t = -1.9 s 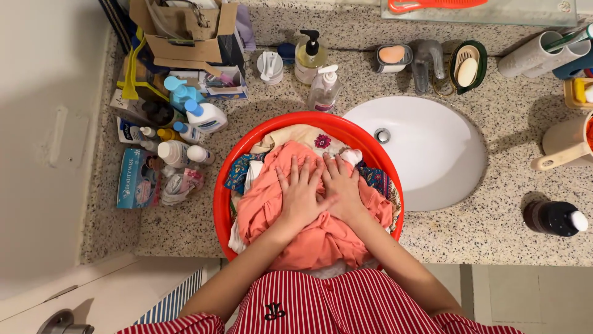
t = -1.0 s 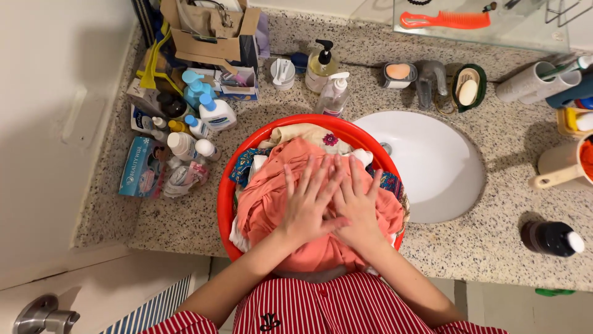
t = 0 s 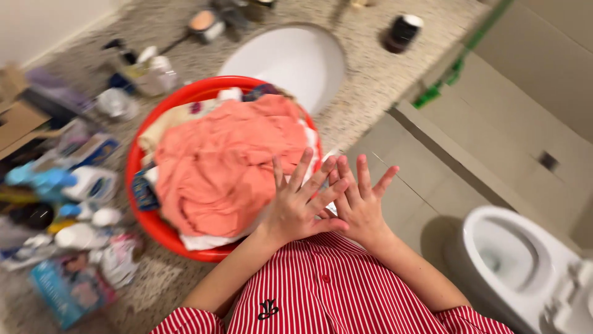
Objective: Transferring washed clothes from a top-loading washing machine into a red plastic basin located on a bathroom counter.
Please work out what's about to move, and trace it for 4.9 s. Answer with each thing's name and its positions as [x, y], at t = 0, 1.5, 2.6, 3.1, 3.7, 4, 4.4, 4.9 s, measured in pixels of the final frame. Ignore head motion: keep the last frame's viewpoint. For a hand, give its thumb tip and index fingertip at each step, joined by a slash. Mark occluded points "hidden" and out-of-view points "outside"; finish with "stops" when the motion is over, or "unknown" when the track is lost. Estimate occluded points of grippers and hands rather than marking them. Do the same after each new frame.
left hand: [349, 227]/[346, 179] outside outside outside outside outside outside outside
right hand: [320, 203]/[335, 164] outside outside outside outside outside outside outside

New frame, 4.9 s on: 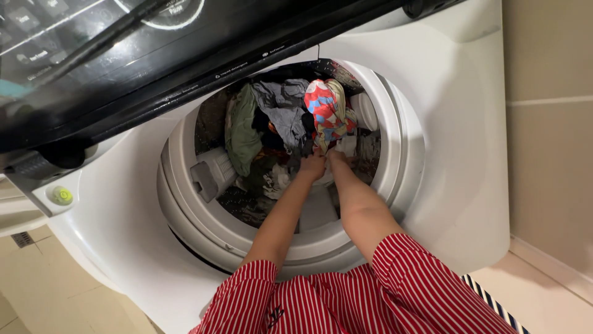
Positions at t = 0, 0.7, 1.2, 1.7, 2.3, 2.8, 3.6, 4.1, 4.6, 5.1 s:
white garment: [339, 153] [336, 157] [325, 175] [302, 179] [292, 200] [270, 206] [288, 189] [269, 212] [276, 205] [295, 192]
left hand: [324, 169]/[325, 159] [321, 171]/[318, 157] [320, 169]/[321, 160] [290, 201]/[301, 171] [294, 208]/[292, 184] [261, 215]/[259, 184] [256, 190]/[253, 174] [305, 215]/[299, 180] [288, 218]/[281, 190] [270, 228]/[266, 199]
right hand: [326, 146]/[331, 152] [315, 147]/[318, 150] [314, 159]/[309, 161] [310, 197]/[301, 173] [305, 213]/[304, 199] [324, 222]/[305, 186] [317, 202]/[311, 160] [282, 271]/[261, 253] [316, 195]/[311, 176] [367, 154]/[346, 138]

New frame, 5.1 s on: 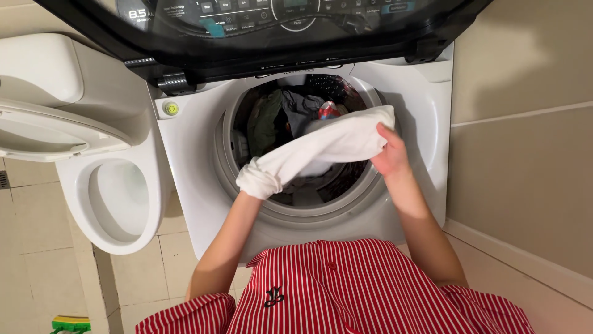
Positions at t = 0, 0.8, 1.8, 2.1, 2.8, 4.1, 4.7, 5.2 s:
white garment: [317, 148] [304, 152] [318, 153] [312, 157] [309, 150] [301, 182] [284, 228] outside
left hand: [287, 177]/[288, 155] [280, 141]/[301, 135] [272, 148]/[268, 128] [257, 159]/[258, 139] [262, 160]/[261, 144] [287, 176]/[301, 161] [214, 241]/[221, 205] outside
right hand: [378, 126]/[364, 115] [319, 167]/[331, 115] [353, 139]/[355, 117] [346, 134]/[354, 117] [364, 137]/[360, 132] [318, 170]/[324, 132] [328, 204]/[324, 178] outside/[245, 333]

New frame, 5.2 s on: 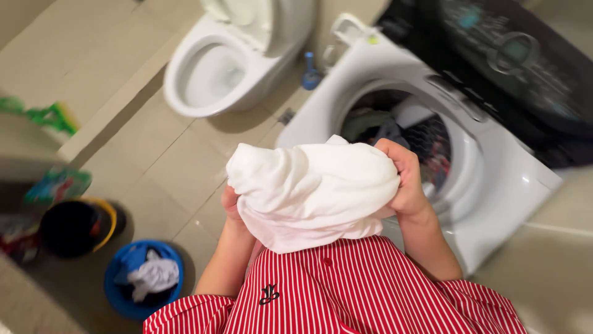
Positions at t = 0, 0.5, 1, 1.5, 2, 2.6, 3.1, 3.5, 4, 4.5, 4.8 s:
white garment: [310, 193] [179, 243] [75, 297] outside outside outside outside outside outside outside outside
left hand: [238, 178]/[257, 157] [119, 272]/[129, 245] outside outside outside outside outside outside outside outside outside
right hand: [362, 184]/[371, 171] [159, 229]/[160, 215] outside outside outside outside outside outside outside outside outside

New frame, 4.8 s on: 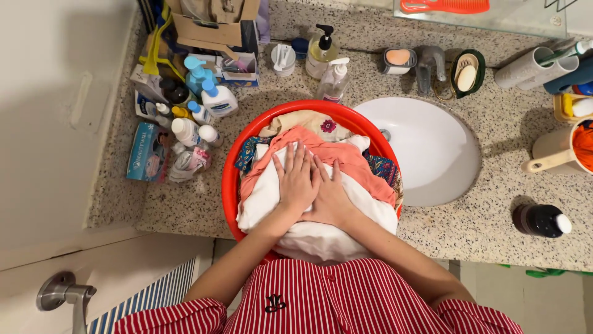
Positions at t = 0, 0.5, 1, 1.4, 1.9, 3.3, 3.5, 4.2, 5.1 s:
left hand: [315, 171]/[306, 150] [334, 195]/[321, 156] [325, 252]/[315, 218] [317, 284]/[305, 251] [329, 300]/[306, 278] outside outside outside outside
right hand: [293, 217]/[300, 167] [306, 233]/[310, 178] [304, 269]/[303, 225] [295, 290]/[295, 252] [312, 305]/[298, 272] outside outside outside outside

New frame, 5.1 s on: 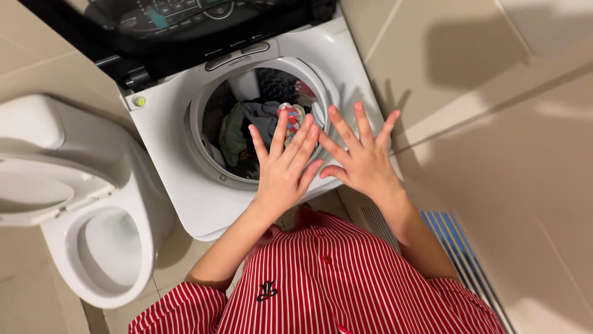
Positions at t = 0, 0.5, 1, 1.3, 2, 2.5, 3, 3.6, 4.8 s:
white garment: hidden hidden hidden [272, 164] [271, 165] [277, 165] [284, 150] [281, 95] [280, 116]
left hand: [324, 163]/[315, 127] [274, 123]/[283, 92] [270, 144]/[269, 149] [277, 155]/[276, 158] [275, 150]/[277, 155] [289, 153]/[284, 159] [287, 139]/[289, 138] [278, 78]/[273, 72] [263, 122]/[259, 114]
right hand: [318, 174]/[316, 130] [319, 121]/[291, 103] [309, 141]/[291, 141] [298, 139]/[286, 145] [287, 165]/[281, 166] [299, 167]/[289, 172] [294, 159]/[290, 153] [274, 111]/[268, 107] [298, 114]/[296, 107]

